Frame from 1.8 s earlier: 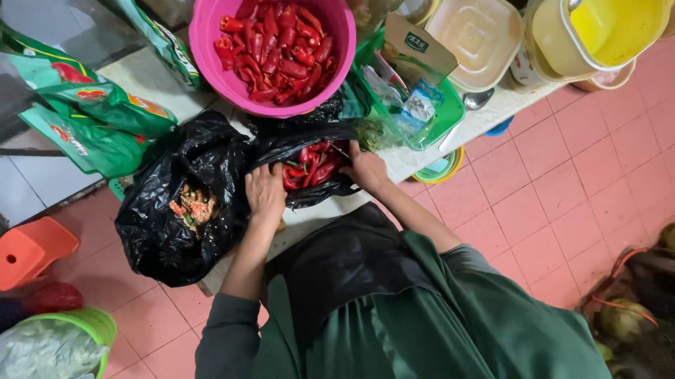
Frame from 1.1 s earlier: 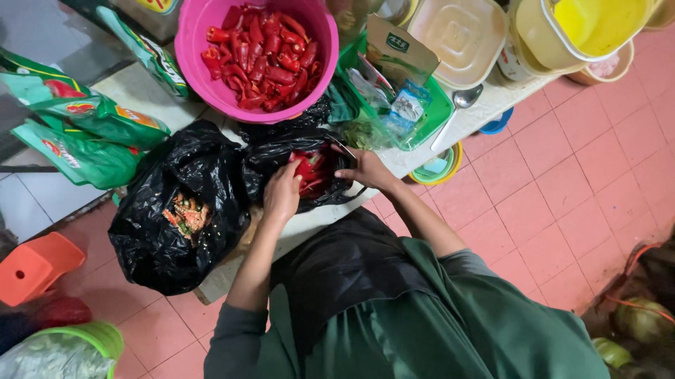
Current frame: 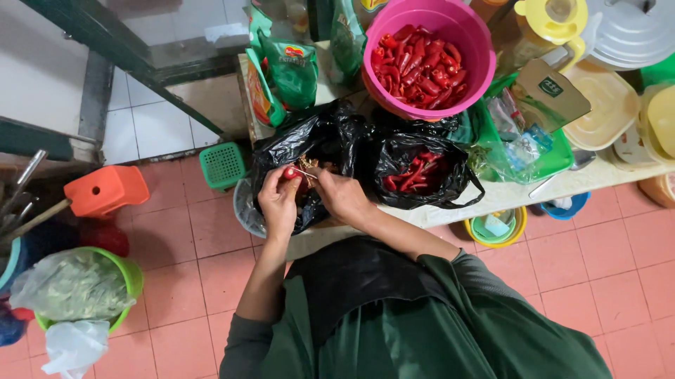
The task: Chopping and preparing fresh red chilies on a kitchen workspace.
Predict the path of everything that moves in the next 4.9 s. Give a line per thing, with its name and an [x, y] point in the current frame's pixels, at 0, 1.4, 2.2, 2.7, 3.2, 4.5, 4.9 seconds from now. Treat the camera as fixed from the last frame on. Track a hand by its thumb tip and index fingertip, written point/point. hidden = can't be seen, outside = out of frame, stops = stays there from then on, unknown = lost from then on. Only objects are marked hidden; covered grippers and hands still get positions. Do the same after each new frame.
red-handled knife: [313, 177] [328, 174] [326, 173] [337, 191] [338, 190] [410, 218] [462, 215]
black plastic bag of whole chilies: [420, 171] [420, 171] [420, 171] [420, 171] [420, 171] [420, 171] [431, 152]
red chili: [289, 174] [304, 160] [311, 170] [306, 179] [314, 181] [351, 234] [351, 234]
left hand: [299, 177]/[292, 166] [312, 177]/[307, 182] [314, 179]/[308, 169] [308, 175]/[308, 169] [312, 177]/[310, 171] [392, 213]/[391, 203] [440, 167]/[441, 165]
right hand: [314, 184]/[312, 171] [318, 183]/[320, 172] [327, 180]/[326, 164] [329, 192]/[328, 169] [336, 193]/[336, 167] [398, 215]/[396, 206] [455, 224]/[457, 221]

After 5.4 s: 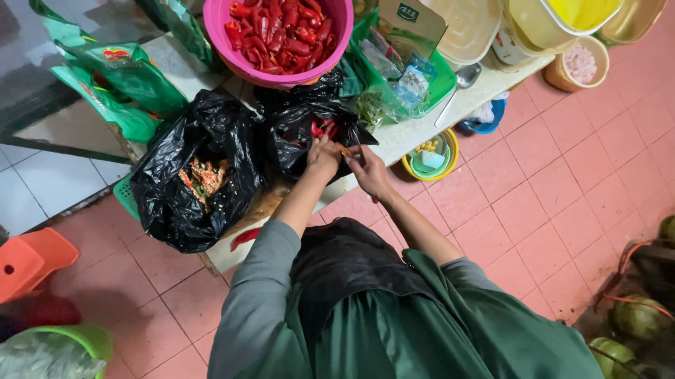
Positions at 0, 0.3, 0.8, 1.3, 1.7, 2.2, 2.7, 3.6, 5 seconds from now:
red-handled knife: [364, 160] [373, 127] [376, 151] [220, 180] [232, 191] [203, 201] [210, 208] [218, 201] [215, 196]
black plastic bag of whole chilies: [314, 135] [316, 140] [302, 163] [201, 211] stops
red chili: hidden [343, 138] [266, 157] [166, 247] [143, 250] [133, 230] [130, 227] [171, 212] [175, 221]
left hand: [335, 152]/[335, 151] [329, 139]/[329, 136] [285, 147]/[285, 139] [205, 220]/[202, 209] [208, 220]/[193, 209] [193, 205]/[181, 200] [182, 205]/[172, 202] [211, 205]/[204, 207] [185, 210]/[192, 201]
right hand: [347, 159]/[350, 153] [367, 132]/[372, 131] [351, 142]/[352, 142] [210, 199]/[206, 180] [207, 195]/[212, 197] [207, 211]/[202, 196] [216, 214]/[219, 203] [214, 218]/[209, 200] [217, 202]/[205, 184]

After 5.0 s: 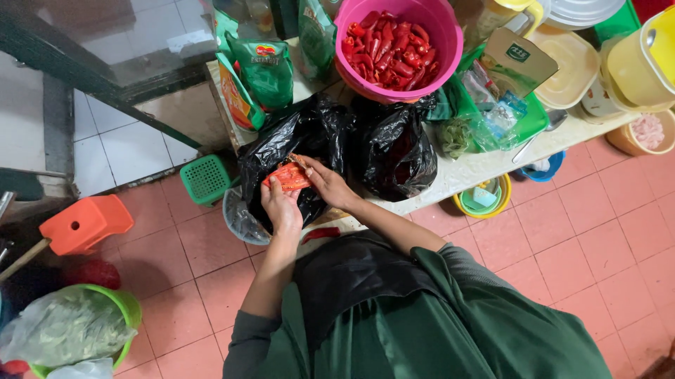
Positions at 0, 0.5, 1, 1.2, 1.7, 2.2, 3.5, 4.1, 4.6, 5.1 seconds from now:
red-handled knife: [306, 168] [299, 189] [294, 187] [311, 176] [414, 160] [404, 155] [385, 166] [294, 170] [298, 182] [336, 186]
black plastic bag of whole chilies: [398, 154] [398, 154] [398, 154] [398, 154] [384, 149] [381, 143] [400, 160] stops
red chili: [287, 178] [274, 166] [274, 168] [260, 177] [285, 222] [305, 233] stops
red chili: hidden hidden hidden hidden hidden [382, 135] [360, 185] [280, 185] [284, 182] [278, 184]
left hand: [272, 178]/[277, 171] [263, 174]/[262, 161] [262, 184]/[258, 172] [245, 193]/[243, 181] [277, 228]/[265, 233] [349, 196]/[344, 184] [373, 192]/[361, 182] [288, 188]/[277, 178] [293, 184]/[283, 177] [284, 189]/[274, 179]
right hand: [306, 175]/[300, 156] [296, 196]/[292, 165] [295, 181]/[288, 181] [306, 168]/[301, 178] [406, 159]/[410, 157] [387, 149]/[381, 140] [366, 173]/[365, 173] [309, 180]/[309, 172] [312, 190]/[306, 177] [323, 189]/[321, 183]

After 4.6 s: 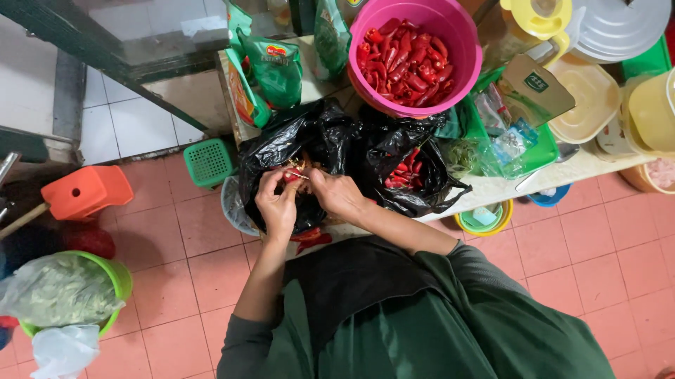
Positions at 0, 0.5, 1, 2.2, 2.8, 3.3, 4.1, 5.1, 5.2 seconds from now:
red-handled knife: [304, 177] [341, 185] [350, 184] [341, 178] [340, 186] [324, 172] [340, 178] [412, 169] [416, 169]
red chili: [290, 176] [284, 177] [272, 169] [302, 176] [305, 174] [306, 175] [258, 234] [309, 221] [307, 221]
left hand: [299, 179]/[290, 170] [290, 182]/[281, 172] [273, 173]/[264, 161] [304, 179]/[295, 163] [309, 179]/[300, 160] [306, 177]/[300, 162] [257, 240]/[241, 233] [316, 225]/[307, 222] [353, 218]/[348, 207]
right hand: [317, 186]/[312, 173] [328, 186]/[326, 180] [333, 182]/[327, 171] [324, 175]/[325, 152] [318, 182]/[315, 161] [318, 171]/[312, 160] [326, 160]/[322, 148] [395, 158]/[391, 149] [395, 166]/[394, 151]

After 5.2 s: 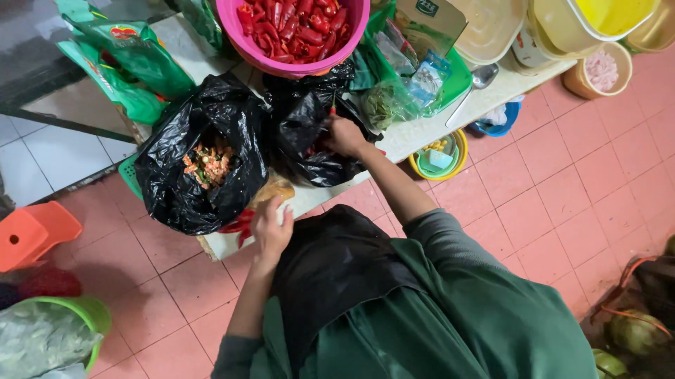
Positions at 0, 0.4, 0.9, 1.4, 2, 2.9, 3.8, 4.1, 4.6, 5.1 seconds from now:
red-handled knife: [348, 139] [374, 130] [331, 153] [217, 162] [206, 185] [243, 181] [238, 201] [225, 195] [241, 192] [254, 177]
red chili: [332, 113] [349, 127] [300, 170] [200, 192] [186, 188] [206, 178] [194, 185] [206, 189] [211, 184] [151, 220]
left hand: [288, 207]/[278, 197] [299, 132]/[287, 124] [308, 173]/[296, 161] [211, 193]/[200, 182] [198, 186]/[190, 182] [210, 194]/[197, 192] [208, 187]/[186, 171] [211, 186]/[191, 173] [206, 187]/[188, 176] [146, 227]/[118, 227]
right hand: [326, 141]/[321, 126] [352, 137]/[350, 129] [305, 159]/[307, 158] [217, 177]/[223, 160] [216, 194]/[212, 179] [218, 177]/[218, 168] [218, 201]/[205, 178] [221, 197]/[210, 172] [226, 176]/[216, 163] [235, 155]/[231, 142]

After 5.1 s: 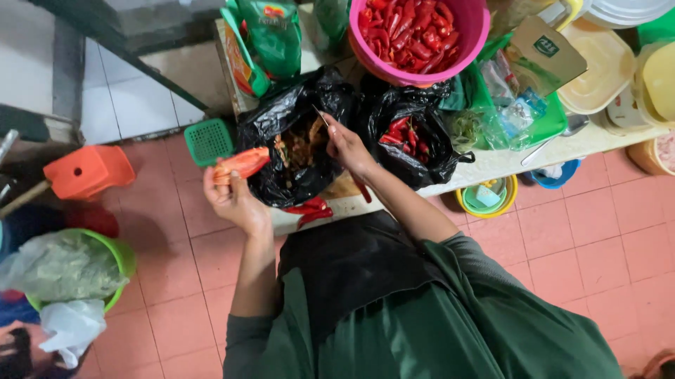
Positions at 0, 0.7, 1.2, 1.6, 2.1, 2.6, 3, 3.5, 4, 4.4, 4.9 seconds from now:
red-handled knife: [341, 151] [433, 133] [428, 180] [433, 173] [456, 132] [428, 121] [487, 130] [422, 146] [319, 120] [321, 143] [322, 147]
black plastic bag of whole chilies: [409, 141] [409, 141] [406, 129] [407, 135] [409, 127] [415, 131] [428, 130] [447, 125] stops
red chili: [242, 165] [342, 181] [343, 168] [343, 176] [343, 176] [343, 176] [343, 176] [343, 176] [343, 176] hidden hidden
pair of red chilies: hidden hidden hidden hidden hidden [407, 118] [438, 123] [379, 165] [300, 164] [298, 144] [307, 145]
left hand: [237, 170]/[213, 163] [338, 186]/[334, 176] [336, 173]/[331, 154] [378, 119]/[372, 105] [372, 113]/[364, 106] [379, 108]/[376, 94] [394, 111]/[382, 94] [388, 161]/[389, 158] [305, 167]/[297, 148] [307, 147]/[300, 133] [315, 147]/[307, 133]
right hand: [333, 125]/[327, 113] [419, 140]/[421, 138] [409, 175]/[400, 158] [407, 181]/[402, 154] [443, 141]/[448, 131] [416, 134]/[418, 121] [469, 120]/[465, 119] [398, 146]/[393, 147] [326, 133]/[327, 121] [325, 152]/[323, 137] [330, 155]/[333, 145]

